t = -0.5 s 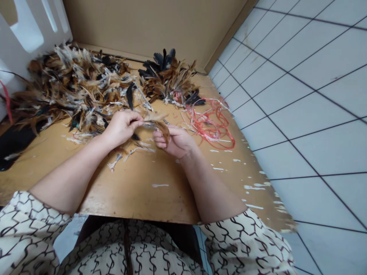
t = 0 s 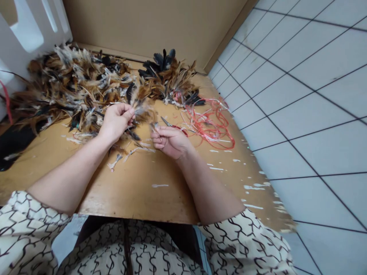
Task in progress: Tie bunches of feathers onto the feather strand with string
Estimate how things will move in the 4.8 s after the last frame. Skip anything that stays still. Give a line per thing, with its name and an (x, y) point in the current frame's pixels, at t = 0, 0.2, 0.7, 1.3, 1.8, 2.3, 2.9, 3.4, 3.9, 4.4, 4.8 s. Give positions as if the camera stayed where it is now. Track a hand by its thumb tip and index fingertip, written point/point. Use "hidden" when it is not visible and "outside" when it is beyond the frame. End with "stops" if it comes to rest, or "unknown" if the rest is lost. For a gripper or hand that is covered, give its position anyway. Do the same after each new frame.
small bunch of brown feathers: (141, 108) (136, 100) (154, 109) (161, 131) (145, 103) (141, 101) (153, 115) (156, 116) (164, 120) (159, 127) (164, 122)
left hand: (133, 110)/(134, 115) (134, 109)/(133, 112) (144, 117)/(143, 120) (149, 124)/(148, 131) (137, 113)/(136, 116) (141, 114)/(137, 117) (150, 123)/(149, 127) (153, 129)/(150, 131) (152, 131)/(152, 131) (142, 115)/(140, 117) (151, 127)/(150, 124)
right hand: (152, 130)/(158, 130) (151, 130)/(158, 129) (148, 131)/(154, 132) (147, 133)/(149, 132) (147, 130)/(155, 131) (147, 126)/(155, 130) (148, 123)/(155, 129) (148, 125)/(156, 127) (151, 124)/(152, 130) (153, 133)/(151, 133) (150, 126)/(154, 131)

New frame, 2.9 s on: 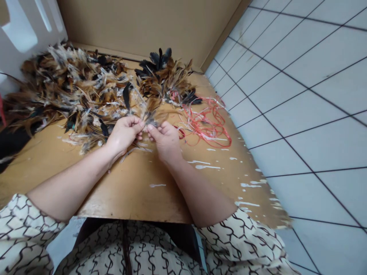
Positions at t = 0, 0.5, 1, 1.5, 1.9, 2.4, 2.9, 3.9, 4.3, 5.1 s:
small bunch of brown feathers: (149, 115) (152, 116) (160, 120) (156, 126) (160, 122) (161, 121) (161, 117) (158, 119) stops
small dark feather: (131, 136) (131, 136) (131, 136) (131, 136) hidden hidden hidden (136, 125) (147, 117) (153, 113)
left hand: (147, 123)/(145, 127) (149, 128)/(146, 130) (149, 131)/(148, 131) (138, 115)/(136, 117) (147, 126)/(146, 124) (152, 131)/(148, 133) (149, 126)/(144, 128) (127, 126)/(128, 128) (150, 130)/(142, 126) (128, 134)/(130, 135)
right hand: (144, 123)/(151, 128) (144, 125)/(152, 127) (147, 124)/(149, 130) (150, 132)/(148, 132) (146, 126)/(150, 131) (145, 123)/(149, 130) (147, 122)/(150, 126) (145, 124)/(149, 129) (143, 127)/(148, 131) (147, 125)/(151, 130)

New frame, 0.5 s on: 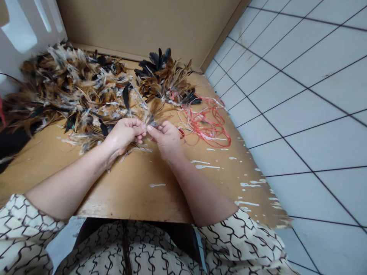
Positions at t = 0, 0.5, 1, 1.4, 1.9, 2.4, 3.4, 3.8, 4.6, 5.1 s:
small bunch of brown feathers: (151, 116) (160, 120) (156, 126) (160, 122) (160, 121) (161, 117) (158, 119) stops
small dark feather: (131, 136) (131, 136) (131, 136) hidden hidden hidden (136, 125) (146, 117) (153, 113) (152, 114)
left hand: (149, 128)/(145, 130) (148, 131)/(147, 131) (138, 115)/(136, 117) (147, 126)/(146, 124) (152, 131)/(148, 133) (149, 126)/(143, 128) (126, 126)/(128, 128) (150, 130)/(141, 126) (128, 134)/(129, 135) (141, 123)/(134, 121)
right hand: (143, 125)/(152, 127) (146, 124)/(148, 130) (149, 132)/(148, 132) (146, 126)/(150, 131) (145, 123)/(149, 130) (147, 122)/(150, 126) (145, 124)/(148, 129) stops

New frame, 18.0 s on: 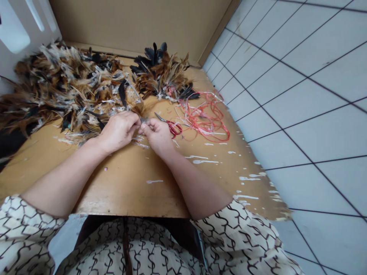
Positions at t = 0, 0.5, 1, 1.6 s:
small bunch of brown feathers: (140, 114) (142, 114) (149, 113) (153, 100)
left hand: (135, 126)/(138, 129) (136, 126)/(139, 129) (123, 110)/(123, 110) (155, 115)/(149, 115)
right hand: (138, 125)/(141, 129) (140, 126)/(142, 132) (147, 122)/(148, 128) (143, 113)/(146, 115)

